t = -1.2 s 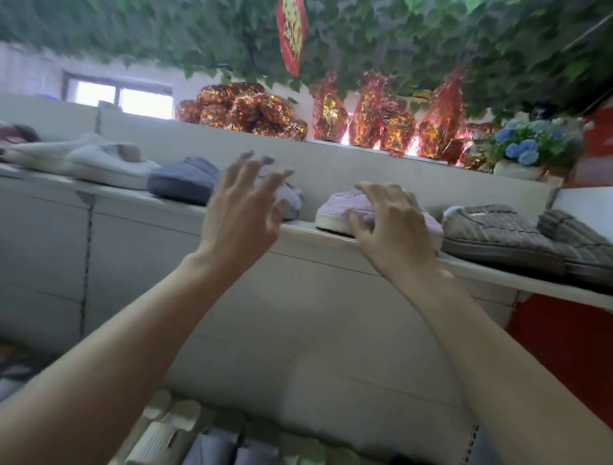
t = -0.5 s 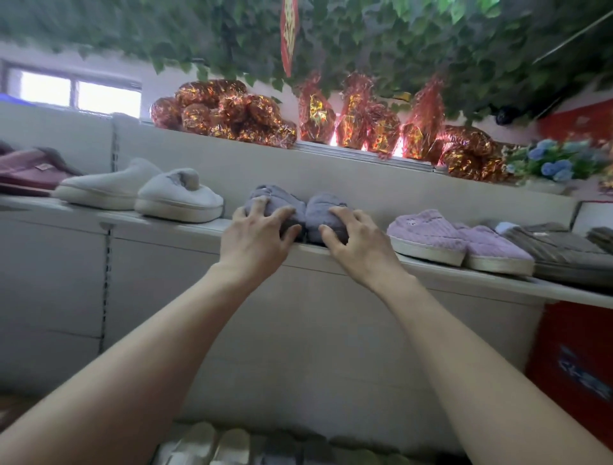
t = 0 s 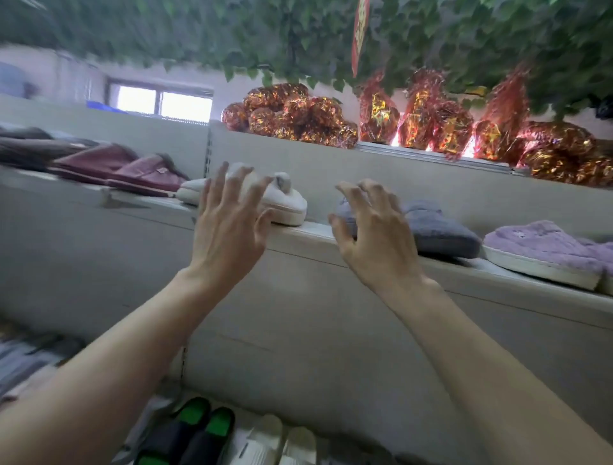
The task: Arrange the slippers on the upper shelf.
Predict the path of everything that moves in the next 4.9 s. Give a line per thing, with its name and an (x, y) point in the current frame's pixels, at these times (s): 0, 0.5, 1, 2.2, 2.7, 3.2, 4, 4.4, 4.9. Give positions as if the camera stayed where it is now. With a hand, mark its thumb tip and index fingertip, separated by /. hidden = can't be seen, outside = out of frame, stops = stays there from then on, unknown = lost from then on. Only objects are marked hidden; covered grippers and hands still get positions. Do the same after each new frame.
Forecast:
white slipper: (197, 191) (223, 182) (234, 183) (221, 188) (221, 188) (221, 188) hidden hidden hidden
white slipper: (278, 199) (267, 192) (260, 190) (271, 190) (271, 190) (271, 190) hidden hidden hidden
maroon leather slipper: (94, 164) (94, 164) (94, 164) (109, 163) (98, 164) stops
maroon leather slipper: (147, 176) (147, 176) (147, 176) (149, 172) (161, 173) stops
brown quilted slipper: (17, 150) (17, 150) (17, 150) (17, 150) (17, 150) (46, 148) (23, 145) stops
brown quilted slipper: (48, 153) (48, 153) (48, 153) (48, 153) (48, 153) (58, 151) (95, 161) stops
gray ribbed slipper: hidden hidden hidden (0, 139) (0, 139) (0, 139) (0, 139) outside outside
left hand: (267, 212)/(266, 179) (213, 202)/(223, 183) (224, 201)/(232, 183) (98, 175)/(103, 152) outside outside outside outside outside
right hand: (334, 216)/(340, 187) (251, 203)/(278, 185) (243, 200)/(266, 176) (105, 173)/(135, 160) (1, 137)/(24, 122) outside/(6, 144) outside outside outside

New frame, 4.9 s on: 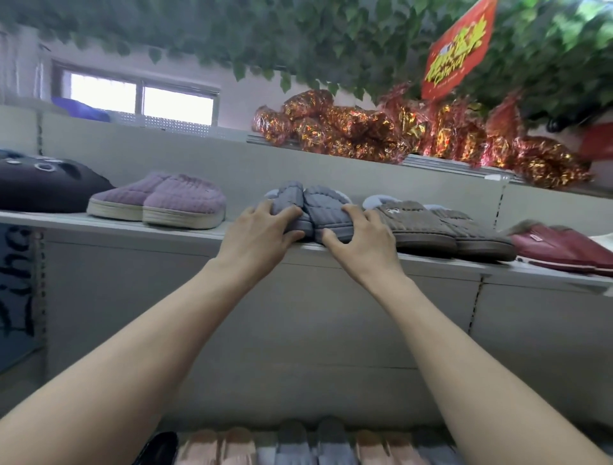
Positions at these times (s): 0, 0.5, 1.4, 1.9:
gray ribbed slipper: (289, 208) (274, 208) (244, 208) (244, 208)
gray ribbed slipper: (329, 213) (316, 211) (274, 211) (274, 211)
lilac ribbed slipper: (123, 197) (123, 197) (124, 189) (98, 192)
lilac ribbed slipper: (184, 202) (184, 202) (171, 197) (149, 192)
left hand: (302, 230)/(296, 212) (281, 230)/(278, 201) (133, 210)/(138, 184) (73, 193)/(88, 177)
right hand: (325, 229)/(343, 208) (309, 227)/(329, 208) (157, 211)/(185, 197) (132, 201)/(156, 180)

